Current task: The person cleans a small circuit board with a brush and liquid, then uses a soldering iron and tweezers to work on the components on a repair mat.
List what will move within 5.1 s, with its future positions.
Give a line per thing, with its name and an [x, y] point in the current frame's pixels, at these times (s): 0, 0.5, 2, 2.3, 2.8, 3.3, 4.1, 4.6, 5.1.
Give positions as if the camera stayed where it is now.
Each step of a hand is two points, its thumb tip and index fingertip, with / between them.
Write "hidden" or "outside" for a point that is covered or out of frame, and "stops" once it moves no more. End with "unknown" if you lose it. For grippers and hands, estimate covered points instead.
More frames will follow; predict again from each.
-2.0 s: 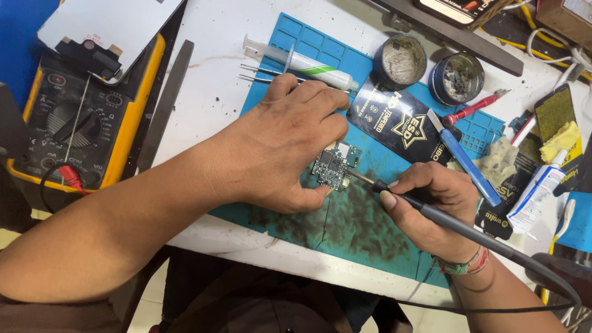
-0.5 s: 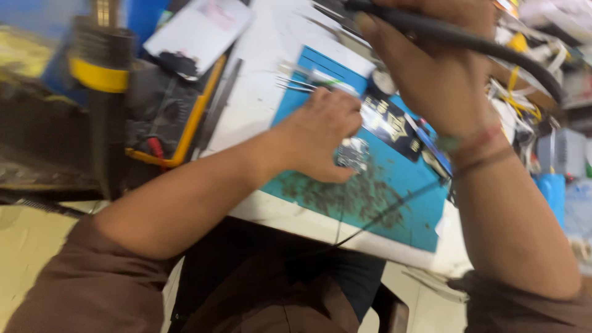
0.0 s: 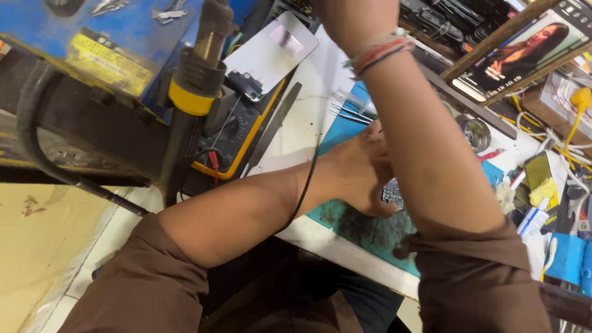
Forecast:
red and white toothbrush: hidden hidden [528, 195] [452, 205] [430, 208] [432, 210] [420, 210] [425, 210] [433, 211]
small circuit board: [392, 191] hidden [391, 200] [389, 201] stops
left hand: [389, 209]/[402, 166] [395, 210]/[415, 191] [375, 217]/[393, 182] [370, 217]/[391, 184] [378, 219]/[389, 185] [378, 222]/[387, 186] [379, 222]/[388, 186] [379, 225]/[389, 188] [376, 227]/[387, 189]

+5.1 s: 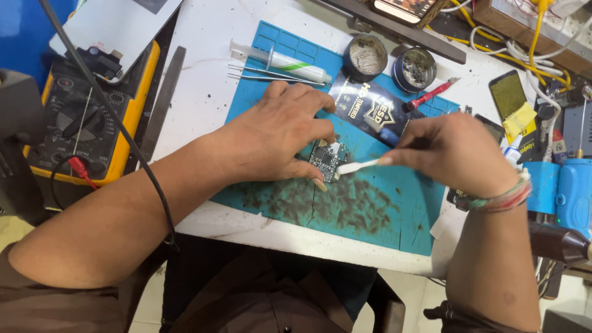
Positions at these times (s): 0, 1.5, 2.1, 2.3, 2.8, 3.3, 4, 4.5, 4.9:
red and white toothbrush: [388, 160] [374, 169] [362, 167] [382, 167] [357, 168] [363, 170] [341, 172] [339, 168] [356, 146]
left hand: [319, 191]/[329, 144] [319, 188]/[329, 141] [319, 188]/[330, 141] [321, 188]/[331, 142] [322, 188]/[330, 142] [319, 188]/[328, 142] [319, 186]/[336, 128] [318, 176]/[327, 111] [98, 151]/[140, 146]
right hand: [384, 161]/[397, 152] [368, 172]/[395, 166] [363, 172]/[391, 170] [370, 170]/[399, 165] [357, 171]/[384, 166] [357, 174]/[386, 169] [325, 178]/[356, 174] [329, 173]/[356, 173] [329, 194]/[351, 152]

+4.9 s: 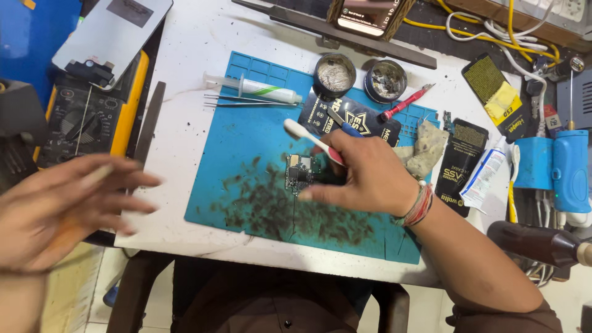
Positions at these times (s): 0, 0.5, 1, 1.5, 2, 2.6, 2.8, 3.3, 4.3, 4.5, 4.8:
red and white toothbrush: [328, 151] [334, 148] [359, 118] [370, 127] [369, 116] [352, 155] [346, 162] [356, 160] [353, 159] [355, 157] [358, 157]
small circuit board: [302, 173] [306, 175] [313, 173] [306, 163] [302, 162] [291, 156] [292, 154] [297, 159] stops
syringe with green and white label: [253, 89] [253, 89] [253, 89] [253, 89] [253, 89] [236, 84] [234, 72] [249, 58] stops
left hand: [92, 172]/[132, 165] [216, 240]/[190, 197] [313, 188]/[327, 146] [306, 188]/[310, 130] [296, 186]/[296, 134] [285, 180]/[302, 140] [282, 181]/[305, 137] [291, 185]/[291, 139] [294, 191]/[299, 145] stops
right hand: [306, 198]/[325, 157] [310, 166]/[347, 165] [359, 119]/[359, 125] [354, 144]/[363, 131] [361, 127]/[360, 110] [348, 161]/[350, 153] [343, 167]/[348, 162] [350, 163]/[357, 158] [342, 166]/[350, 160] stops

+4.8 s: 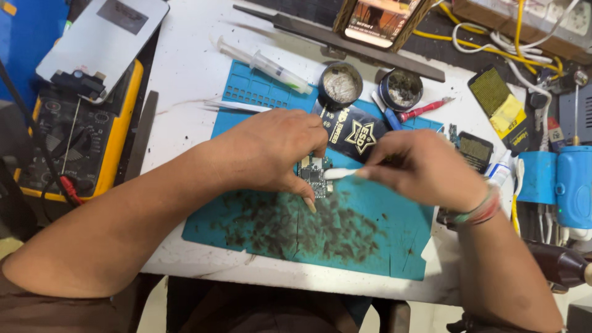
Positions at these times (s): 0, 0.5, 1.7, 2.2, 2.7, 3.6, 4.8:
red and white toothbrush: [373, 171] [358, 183] [366, 182] [360, 178] [343, 193] [345, 191] [346, 188]
left hand: [308, 206]/[313, 158] [307, 207]/[310, 157] [298, 184]/[312, 162] [299, 185]/[312, 162] [299, 186]/[310, 163] [299, 183]/[312, 161] [301, 170]/[311, 164]
right hand: [356, 181]/[364, 175] [351, 187]/[362, 182] [354, 194]/[362, 188] [351, 191]/[353, 185] [343, 200]/[348, 191] [345, 197]/[353, 190] [350, 194]/[348, 189]

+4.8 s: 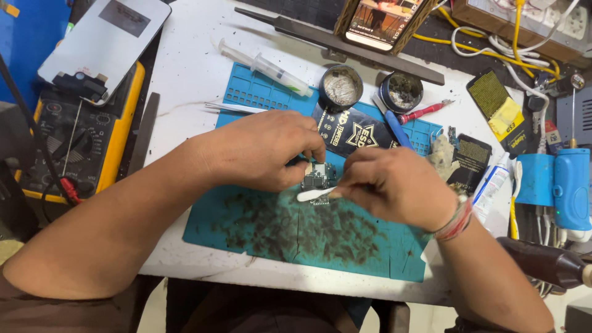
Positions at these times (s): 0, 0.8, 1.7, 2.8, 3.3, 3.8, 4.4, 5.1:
red and white toothbrush: [347, 188] [355, 178] [362, 192] [357, 179] [362, 182] [371, 179] [370, 175] [371, 173]
left hand: [302, 169]/[313, 163] [301, 173]/[310, 164] [302, 172]/[310, 163] [304, 173]/[311, 164] [300, 172]/[310, 164] [305, 206]/[315, 161] [297, 202]/[314, 156] [296, 202]/[314, 155]
right hand: [351, 193]/[349, 188] [350, 189]/[360, 183] [351, 197]/[362, 190] [337, 192]/[332, 176] [342, 196]/[329, 186] [332, 193]/[324, 184] [328, 188]/[325, 181] [327, 186]/[330, 181]

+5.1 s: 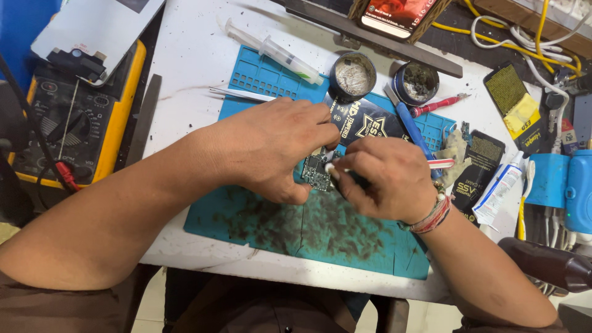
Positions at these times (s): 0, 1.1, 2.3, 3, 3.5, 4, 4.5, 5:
red and white toothbrush: [384, 166] [382, 165] [389, 165] [381, 177] [380, 178] [385, 173] stops
left hand: [303, 194]/[324, 145] [312, 190]/[322, 143] [317, 161]/[324, 147] [319, 158]/[324, 148] [318, 157]/[322, 148] [310, 169]/[326, 146] stops
right hand: [337, 179]/[340, 173] [331, 176]/[342, 169] [330, 177]/[346, 172] [326, 191]/[342, 183] [328, 187]/[341, 181] stops

